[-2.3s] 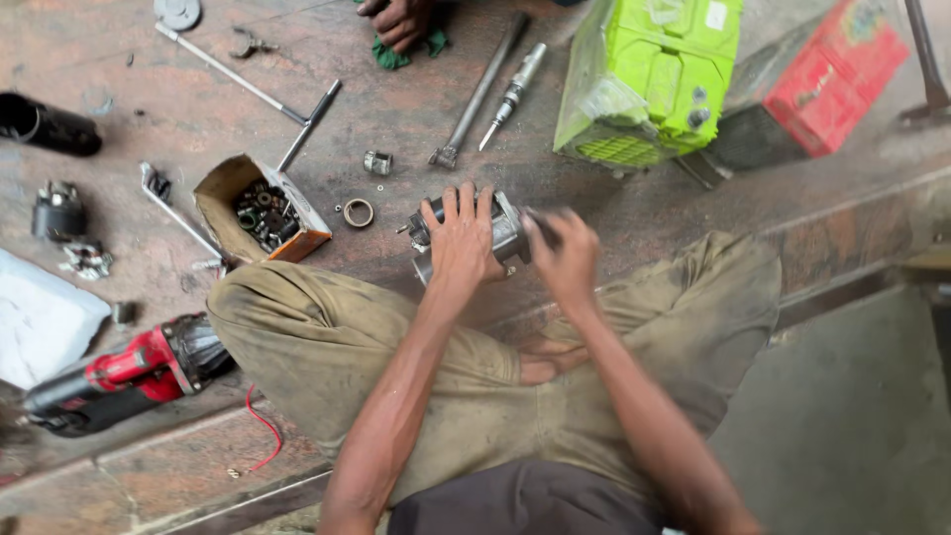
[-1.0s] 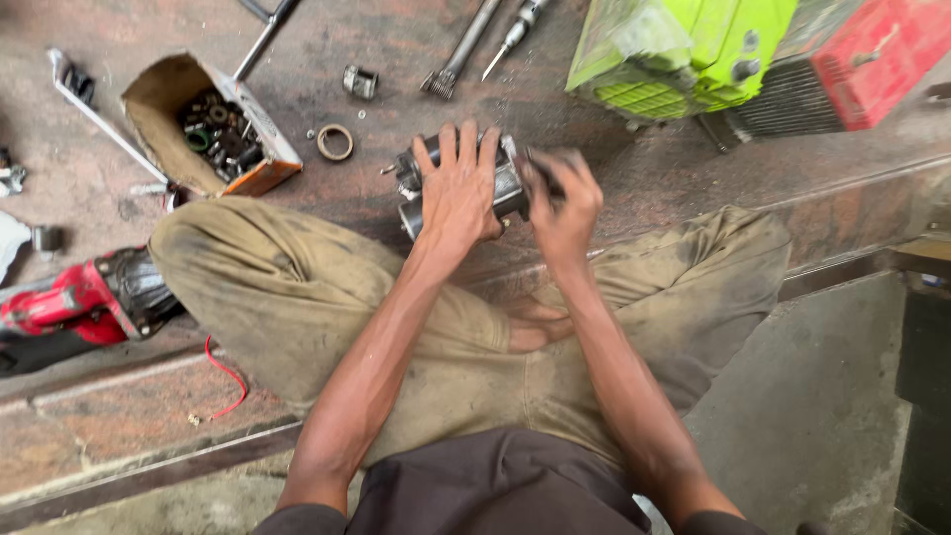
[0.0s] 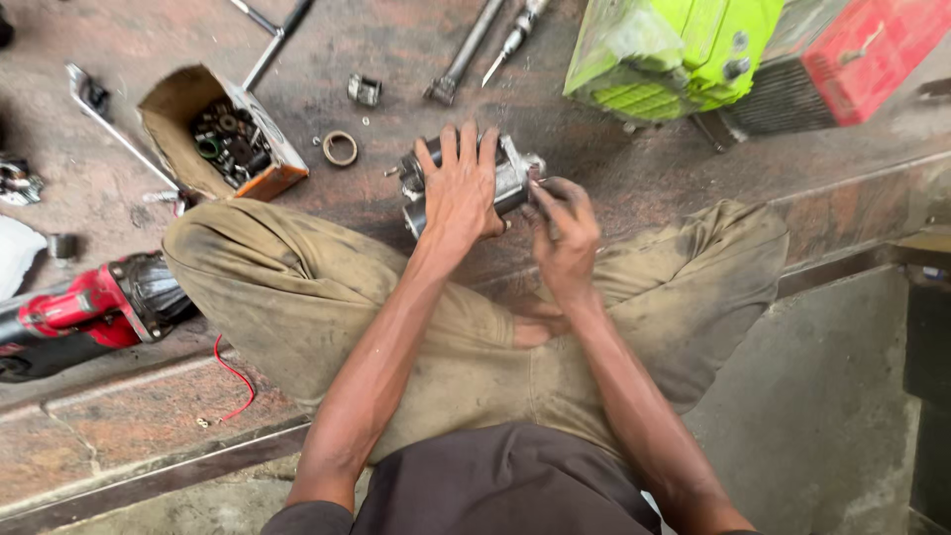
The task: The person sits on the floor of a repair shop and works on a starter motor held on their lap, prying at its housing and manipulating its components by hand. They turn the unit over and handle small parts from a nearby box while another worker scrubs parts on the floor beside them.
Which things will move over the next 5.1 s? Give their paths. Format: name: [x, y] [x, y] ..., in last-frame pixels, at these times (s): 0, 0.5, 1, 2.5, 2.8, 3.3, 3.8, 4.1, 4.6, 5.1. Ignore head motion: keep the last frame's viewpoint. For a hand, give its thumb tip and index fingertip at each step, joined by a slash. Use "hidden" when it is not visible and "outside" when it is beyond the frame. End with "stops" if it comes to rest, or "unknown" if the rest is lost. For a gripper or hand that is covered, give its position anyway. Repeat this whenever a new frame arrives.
black and silver starter motor: [470, 184] [468, 185] [481, 181] [488, 149] [482, 148] [488, 154] [476, 157] [478, 158] [472, 154] [481, 156]
small dark piece of sandpaper: [535, 187] [526, 203] [543, 160] hidden hidden hidden hidden hidden hidden hidden
left hand: [495, 226]/[488, 129] [492, 227]/[486, 129] [506, 206]/[498, 119] [500, 186]/[465, 68] [490, 171]/[471, 67] [495, 181]/[473, 76] [492, 201]/[469, 83] [481, 189]/[466, 81] [480, 182]/[463, 74] [489, 184]/[464, 84]
right hand: [532, 206]/[536, 180] [526, 200]/[525, 178] [538, 169]/[536, 142] [525, 172]/[514, 147] [513, 165]/[503, 144] [506, 169]/[499, 151] [506, 169]/[501, 152] [508, 168]/[501, 151] [502, 170]/[498, 153] [500, 166]/[498, 152]

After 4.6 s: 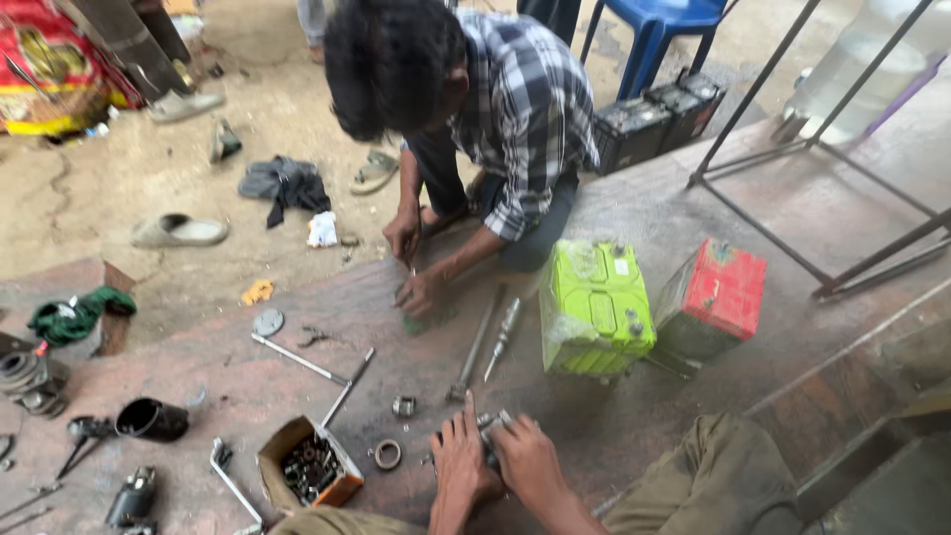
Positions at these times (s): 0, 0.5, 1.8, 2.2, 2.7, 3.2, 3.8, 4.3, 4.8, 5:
black and silver starter motor: [480, 446] [489, 446] [490, 447] [482, 451] [487, 452] [495, 459] [491, 450] [480, 451] stops
small dark piece of sandpaper: hidden hidden hidden hidden [506, 468] [528, 447] [534, 454] [507, 468] [517, 445] [519, 451]
left hand: [493, 468]/[460, 389] [502, 469]/[463, 396] [497, 472]/[463, 391] [498, 472]/[463, 392] [509, 471]/[461, 387] [528, 500]/[469, 401] [498, 459]/[466, 387] [502, 491]/[458, 400] [491, 477]/[457, 396] [497, 490]/[456, 403]
right hand: [505, 452]/[498, 439] [503, 449]/[499, 438] [507, 446]/[501, 434] [504, 450]/[502, 437] [509, 463]/[505, 449] [515, 461]/[521, 442] [526, 463]/[536, 442] [503, 463]/[507, 448] [505, 454]/[512, 434] [516, 457]/[526, 441]

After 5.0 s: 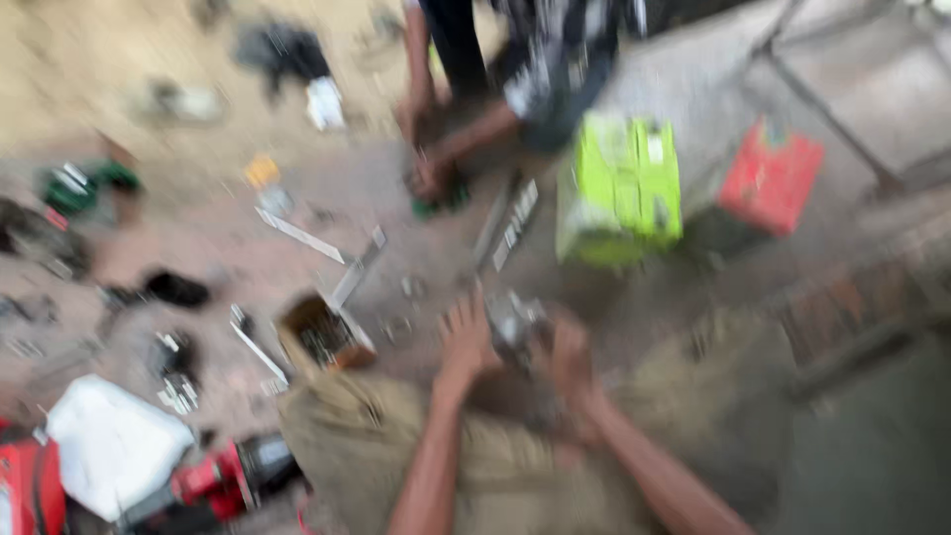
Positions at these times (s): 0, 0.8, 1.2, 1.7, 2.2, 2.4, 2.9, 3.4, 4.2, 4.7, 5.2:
black and silver starter motor: [496, 330] [496, 342] [490, 357] [495, 364] [487, 360] [488, 356] [498, 360] [510, 362] [497, 356] [495, 354] [486, 355]
small dark piece of sandpaper: [532, 332] [540, 353] [546, 328] [550, 324] [570, 344] [549, 324] [534, 318] [565, 323] [541, 312] [555, 355] [539, 336]
left hand: [509, 365]/[472, 286] [524, 383]/[478, 292] [503, 325]/[472, 309] [507, 332]/[486, 324] [498, 337]/[476, 316] [500, 320]/[485, 299] [512, 302]/[495, 314] [516, 302]/[504, 315] [507, 295]/[494, 308] [503, 296]/[483, 313] [489, 293]/[474, 306]
right hand: [529, 337]/[540, 323] [535, 352]/[546, 342] [545, 332]/[557, 322] [535, 323]/[540, 315] [586, 342]/[579, 327] [553, 326]/[549, 309] [534, 321]/[539, 310] [544, 322]/[556, 308] [536, 323]/[545, 311] [548, 346]/[548, 329] [541, 343]/[537, 324]

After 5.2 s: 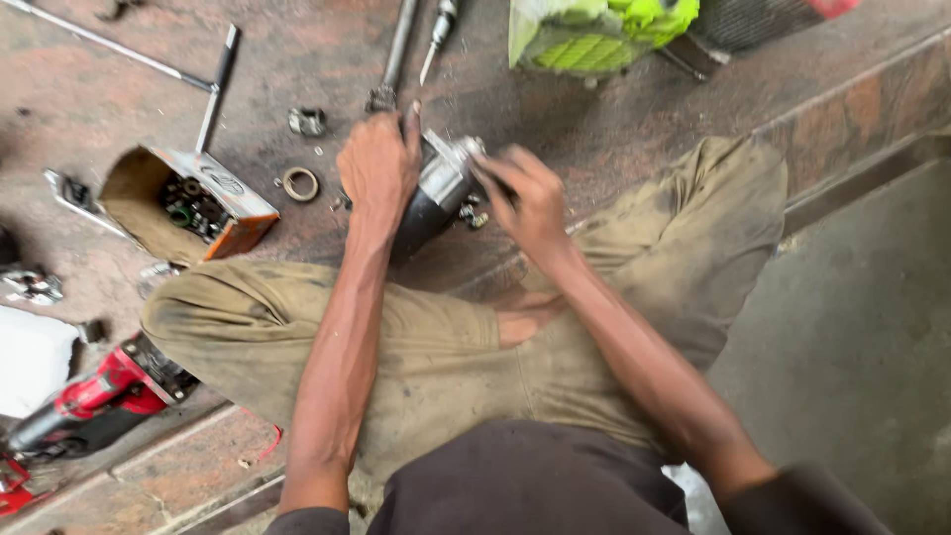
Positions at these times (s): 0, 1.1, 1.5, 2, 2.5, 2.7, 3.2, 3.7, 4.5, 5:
black and silver starter motor: [421, 193] [422, 183] [427, 182] [428, 176] [436, 173] [438, 171] [438, 171] [439, 174] stops
small dark piece of sandpaper: [484, 169] [482, 167] [480, 162] [506, 147] [506, 156] [513, 145] [512, 141] [466, 151] [492, 170] [483, 168]
left hand: [415, 108]/[398, 127] [415, 102]/[405, 130] [420, 97]/[408, 122] [421, 91]/[409, 118] [427, 88]/[417, 114] [429, 87]/[418, 114] [428, 87]/[416, 114] [429, 89]/[423, 113] [428, 94]/[419, 108] [424, 93]/[415, 118]
right hand: [487, 178]/[481, 155] [471, 160]/[473, 150] [472, 158]/[474, 146] [510, 153]/[513, 143] [515, 149]/[514, 135] [528, 141]/[508, 126] [514, 138]/[502, 129] [464, 139]/[466, 128] [488, 165]/[487, 146] [478, 176]/[463, 156]

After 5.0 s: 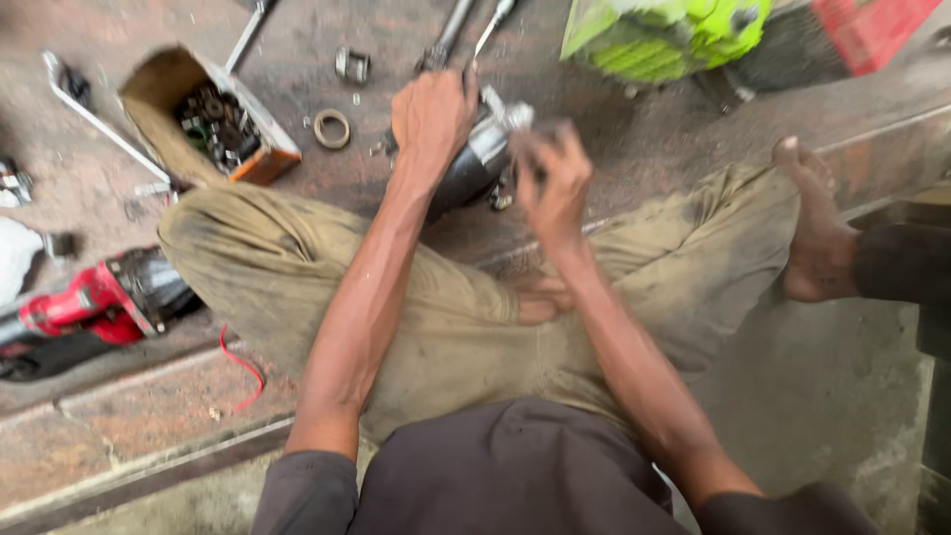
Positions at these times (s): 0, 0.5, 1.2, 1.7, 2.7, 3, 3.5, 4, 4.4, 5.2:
black and silver starter motor: [464, 155] [465, 152] [468, 154] [468, 152] [470, 153] [464, 136] [449, 132] [444, 133] [451, 140] [456, 124]
small dark piece of sandpaper: [528, 149] [511, 158] [516, 144] [518, 158] [521, 143] [514, 141] [504, 137] [507, 116] [499, 121] [521, 123]
left hand: [475, 67]/[456, 91] [475, 68]/[455, 91] [473, 65]/[459, 92] [473, 64]/[458, 88] [481, 62]/[463, 83] [466, 79]/[454, 86] [467, 51]/[454, 62] [459, 64]/[441, 58] [471, 68]/[452, 69] [462, 71]/[440, 82]
right hand: [521, 156]/[512, 133] [515, 149]/[517, 136] [514, 175]/[494, 145] [520, 176]/[503, 147] [542, 148]/[519, 134] [528, 148]/[525, 125] [510, 136]/[503, 116] [499, 121]/[496, 106] [507, 135]/[494, 111] [536, 113]/[532, 77]

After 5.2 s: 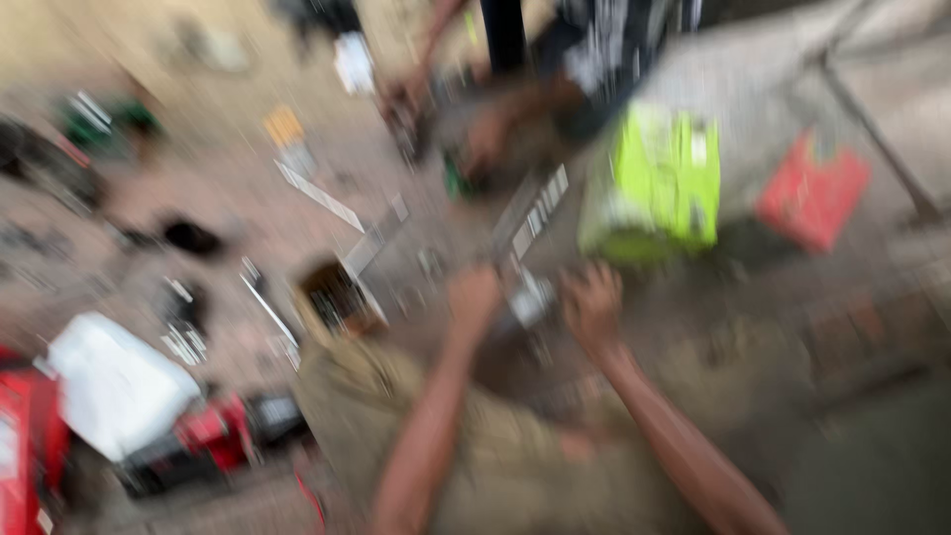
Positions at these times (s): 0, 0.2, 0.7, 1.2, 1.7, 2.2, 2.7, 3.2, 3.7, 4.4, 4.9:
black and silver starter motor: [504, 309] [511, 321] [513, 321] [516, 320] [512, 323] [523, 322] [518, 324] [524, 325] [506, 316] [518, 313] [517, 332]
small dark piece of sandpaper: [553, 306] [557, 306] [537, 325] [536, 324] [525, 299] [542, 323] [522, 293] [569, 305] [607, 314] [580, 312] [574, 324]
left hand: [507, 273]/[491, 281] [520, 271]/[497, 287] [523, 271]/[502, 287] [525, 270]/[507, 282] [523, 267]/[509, 284] [522, 267]/[512, 278] [512, 267]/[507, 282] [518, 264]/[509, 282] [525, 286]/[489, 270] [525, 318]/[517, 288] [518, 351]/[518, 312]
right hand: [565, 299]/[559, 275] [560, 316]/[556, 299] [549, 326]/[536, 323] [533, 321]/[529, 307] [533, 312]/[532, 301] [537, 313]/[530, 300] [540, 301]/[529, 293] [549, 298]/[541, 291] [612, 311]/[608, 301] [584, 311]/[575, 298] [572, 334]/[577, 320]

